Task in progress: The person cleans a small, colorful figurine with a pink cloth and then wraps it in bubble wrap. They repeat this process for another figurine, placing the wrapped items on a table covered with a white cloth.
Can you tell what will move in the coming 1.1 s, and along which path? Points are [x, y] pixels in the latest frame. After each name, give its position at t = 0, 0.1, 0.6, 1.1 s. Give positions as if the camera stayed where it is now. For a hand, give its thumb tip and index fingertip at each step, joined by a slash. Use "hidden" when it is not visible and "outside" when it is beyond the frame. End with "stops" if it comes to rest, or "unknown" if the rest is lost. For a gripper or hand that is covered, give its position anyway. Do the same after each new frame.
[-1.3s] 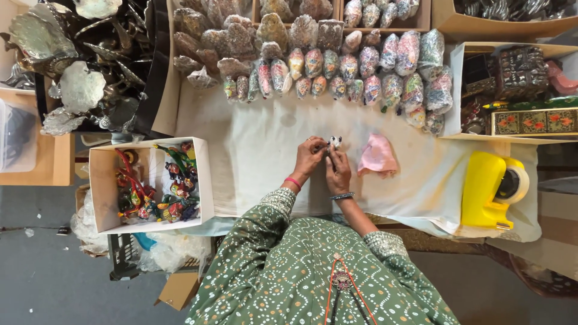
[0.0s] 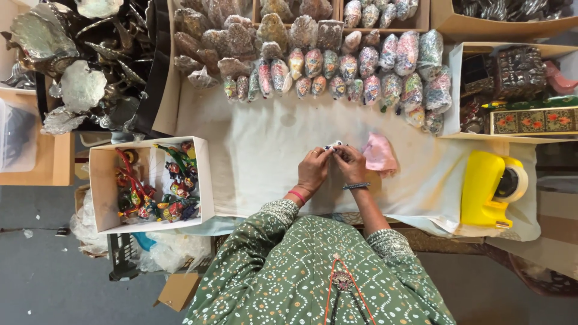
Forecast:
right hand: [334, 153]/[336, 145] [335, 153]/[336, 147] [336, 156]/[337, 150] [341, 167]/[344, 153]

